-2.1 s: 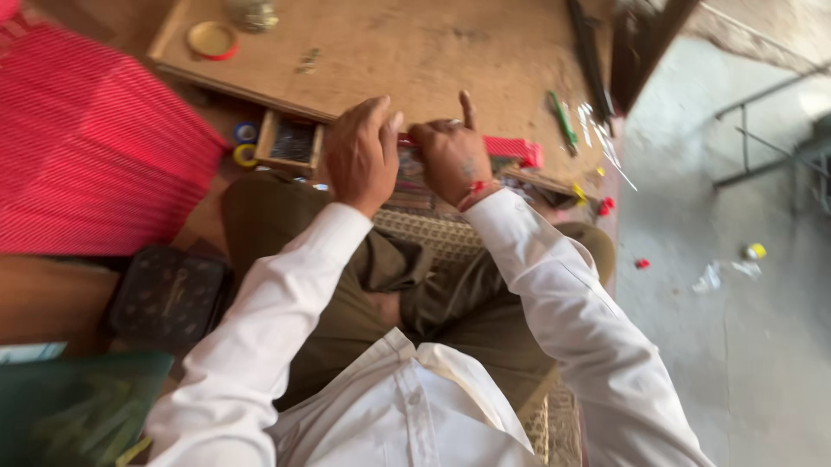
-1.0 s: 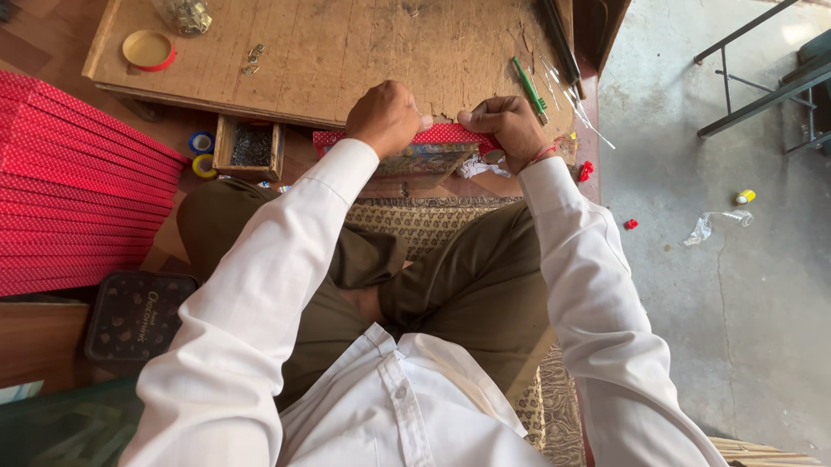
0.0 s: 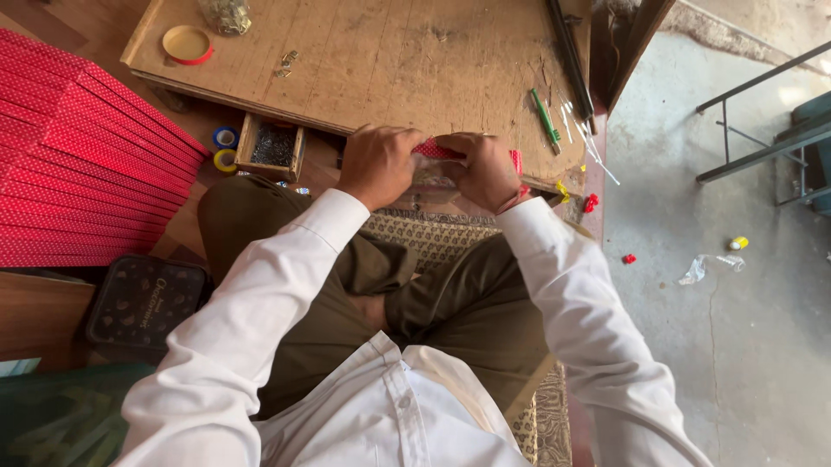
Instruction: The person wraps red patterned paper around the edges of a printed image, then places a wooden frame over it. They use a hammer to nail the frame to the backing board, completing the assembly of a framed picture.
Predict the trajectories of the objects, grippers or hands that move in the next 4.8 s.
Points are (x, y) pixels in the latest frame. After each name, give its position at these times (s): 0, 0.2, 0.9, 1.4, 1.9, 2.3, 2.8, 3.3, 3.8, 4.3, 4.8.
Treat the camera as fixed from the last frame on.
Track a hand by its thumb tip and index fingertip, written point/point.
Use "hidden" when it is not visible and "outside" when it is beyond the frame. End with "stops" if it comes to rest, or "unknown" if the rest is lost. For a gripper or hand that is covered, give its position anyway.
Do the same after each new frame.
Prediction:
framed goddess picture with red edging: (431, 169) (426, 164) (409, 160) (414, 158) (413, 159) (414, 159) (409, 162) (405, 165) (415, 163) (407, 160) (406, 142)
roll of red dotted tape: (515, 162) (515, 156) (511, 149) (508, 144) (509, 148) (510, 150) (509, 154) (508, 161) (508, 156) hidden hidden
left hand: (424, 160)/(418, 146) (419, 150)/(413, 144) (400, 137)/(389, 122) (417, 135)/(421, 116) (411, 143)/(430, 117) (407, 144)/(432, 115) (430, 128)/(423, 131) (426, 137)/(416, 142) (420, 123)/(414, 116) (388, 144)/(387, 128) (366, 96)/(354, 83)
right hand: (444, 164)/(439, 143) (439, 158)/(436, 139) (481, 146)/(480, 132) (388, 189)/(400, 181) (385, 199)/(403, 184) (382, 210)/(397, 190) (426, 153)/(445, 125) (428, 163)/(430, 143) (431, 158)/(426, 144) (468, 155)/(468, 135) (476, 141)/(474, 121)

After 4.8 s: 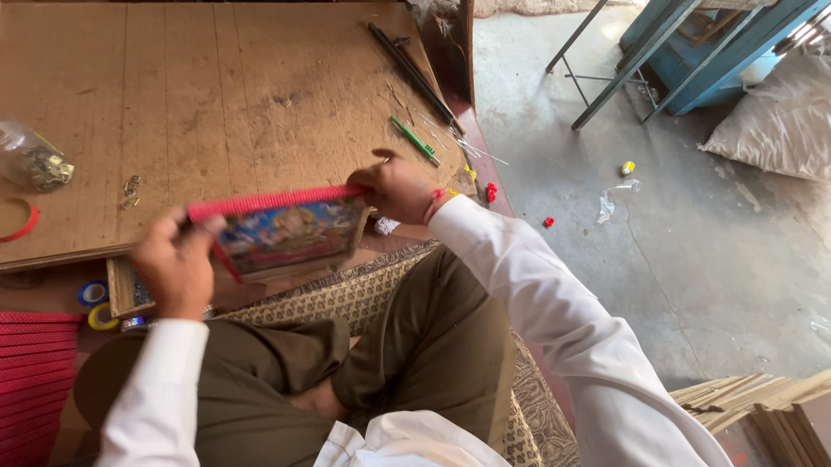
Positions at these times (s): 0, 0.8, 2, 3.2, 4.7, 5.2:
framed goddess picture with red edging: (286, 233) (275, 187) stops
roll of red dotted tape: hidden (366, 233) (281, 258) (174, 264) (166, 261) (179, 265)
left hand: (222, 212)/(205, 204) (202, 232)/(200, 224) (292, 260)/(283, 257) (196, 256)/(187, 250) (191, 247)/(188, 248) (201, 252)/(197, 254)
right hand: (355, 201)/(344, 185) (364, 201)/(355, 207) (362, 207)/(360, 212) (367, 228)/(369, 220) (362, 221)/(364, 217) (373, 211)/(373, 204)

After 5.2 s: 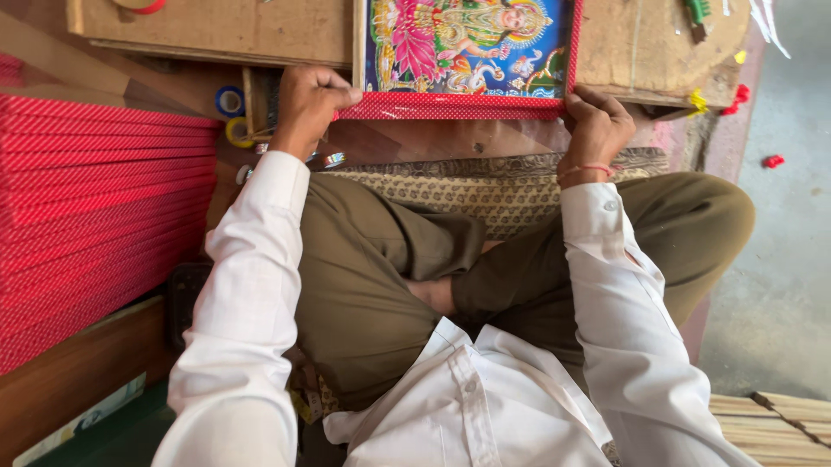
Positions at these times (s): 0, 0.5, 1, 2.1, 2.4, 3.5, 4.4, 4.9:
framed goddess picture with red edging: (467, 32) (473, 28) (469, 27) (439, 141) (449, 155) (494, 152) (466, 154) (459, 157)
roll of red dotted tape: (335, 104) (347, 116) (350, 127) hidden hidden (618, 150) (634, 134) (633, 141)
left hand: (359, 94)/(354, 95) (368, 105)/(367, 105) (370, 112)/(373, 112) (469, 165)/(464, 148) (485, 145)/(485, 122) (505, 118)/(480, 129) (423, 64)/(407, 72) (377, 112)/(372, 120)
right hand: (574, 97)/(577, 86) (452, 90)/(488, 99) (438, 83)/(441, 83) (525, 127)/(506, 112) (531, 134)/(506, 118) (588, 108)/(591, 114) (543, 173)/(554, 115) (537, 180)/(557, 116)

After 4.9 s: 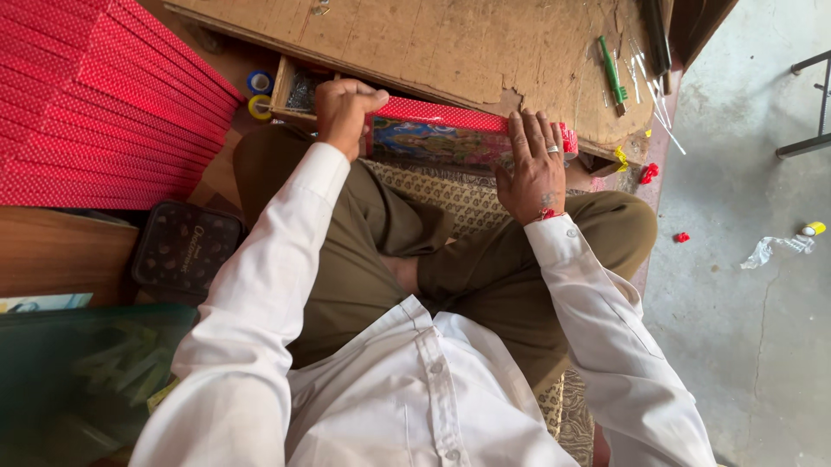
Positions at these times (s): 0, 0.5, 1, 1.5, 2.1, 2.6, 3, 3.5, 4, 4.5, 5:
framed goddess picture with red edging: (441, 137) (455, 139) (442, 141) (469, 142) (442, 148) (440, 147) (470, 143) (435, 136) (471, 28) (452, 42) (451, 47)
roll of red dotted tape: (567, 140) (564, 145) (561, 148) (566, 145) (554, 150) (551, 148) (557, 145) (565, 139) (516, 160) (483, 151) (488, 139)
left hand: (385, 91)/(380, 96) (385, 95)/(380, 103) (385, 97)/(376, 95) (412, 138)/(428, 100) (546, 147)/(558, 130) (552, 146)/(548, 140) (485, 144)/(479, 128) (382, 122)/(376, 103) (406, 93)/(409, 95) (396, 76)/(398, 84) (472, 164)/(487, 140)
right hand: (498, 169)/(517, 113) (421, 167)/(415, 128) (414, 128)/(410, 109) (435, 147)/(436, 95) (573, 128)/(556, 131) (574, 125)/(561, 126) (569, 124)/(586, 122) (494, 135)/(496, 116) (536, 61)/(530, 66) (502, 116)/(492, 119) (511, 109)/(492, 115)

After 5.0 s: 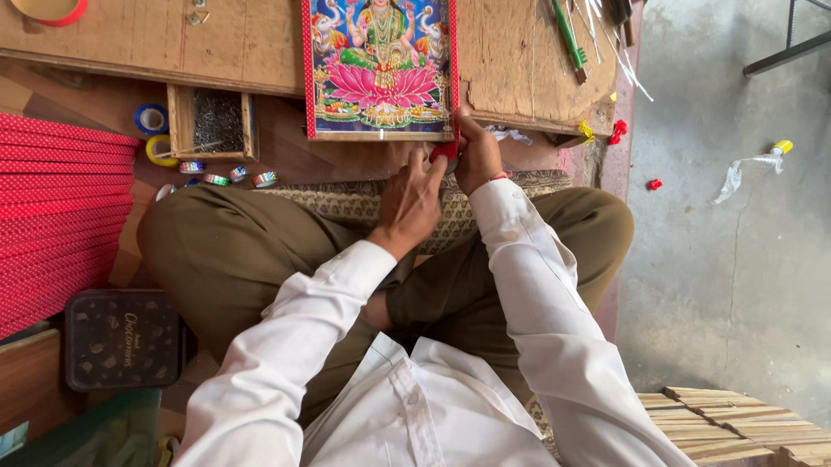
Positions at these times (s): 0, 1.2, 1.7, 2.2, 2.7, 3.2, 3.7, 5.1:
framed goddess picture with red edging: (380, 45) (381, 51) (377, 59) (377, 68) (375, 67) (383, 58) (375, 37) (368, 46)
roll of red dotted tape: (443, 153) (281, 149) (287, 146) (289, 136) (288, 136) (309, 148) (312, 166) (317, 158)
left hand: (431, 183)/(443, 155) (309, 156)/(287, 152) (310, 146)/(295, 132) (305, 130)/(297, 127) (303, 129)/(298, 128) (323, 138)/(318, 138) (319, 143)/(322, 145) (326, 137)/(331, 135)
right hand: (463, 107)/(444, 116) (450, 109)/(442, 118) (455, 146)/(457, 123) (449, 137)/(454, 132) (447, 131)/(453, 130) (466, 107)/(473, 106) (331, 141)/(367, 135) (358, 201)/(354, 145)

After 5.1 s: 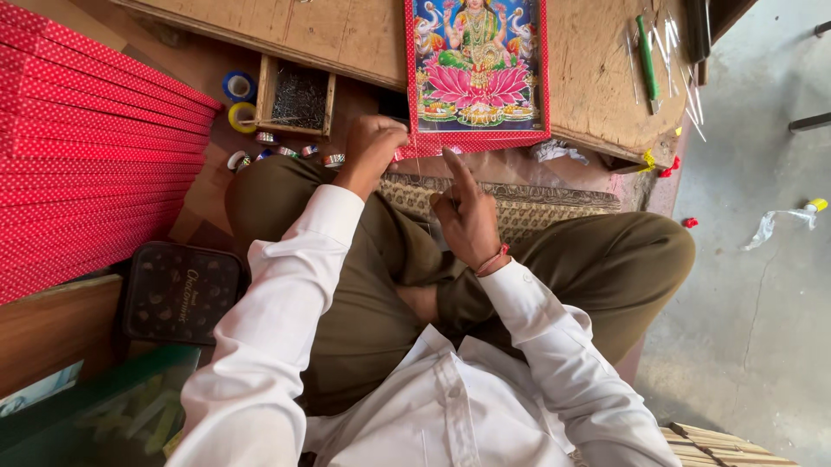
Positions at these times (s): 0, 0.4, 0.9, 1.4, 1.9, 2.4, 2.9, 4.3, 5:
framed goddess picture with red edging: (478, 54) (478, 54) (478, 54) (481, 50) (494, 35) (580, 82) (658, 62) (513, 188) (494, 200)
roll of red dotted tape: (393, 152) (396, 150) (354, 70) (337, 41) stops
left hand: (406, 133)/(410, 132) (405, 135)/(412, 137) (359, 68)/(345, 29) (395, 76)/(377, 72) (412, 92)/(413, 97) (518, 137)/(524, 150) (536, 128)/(530, 107) (447, 148)/(445, 143) (427, 153)/(415, 160)
right hand: (438, 198)/(448, 144) (431, 199)/(440, 147) (600, 106)/(621, 67) (456, 131)/(473, 107) (397, 147)/(436, 104) (534, 167)/(545, 158) (636, 112)/(636, 105) (609, 150)/(600, 156) (581, 159)/(576, 168)

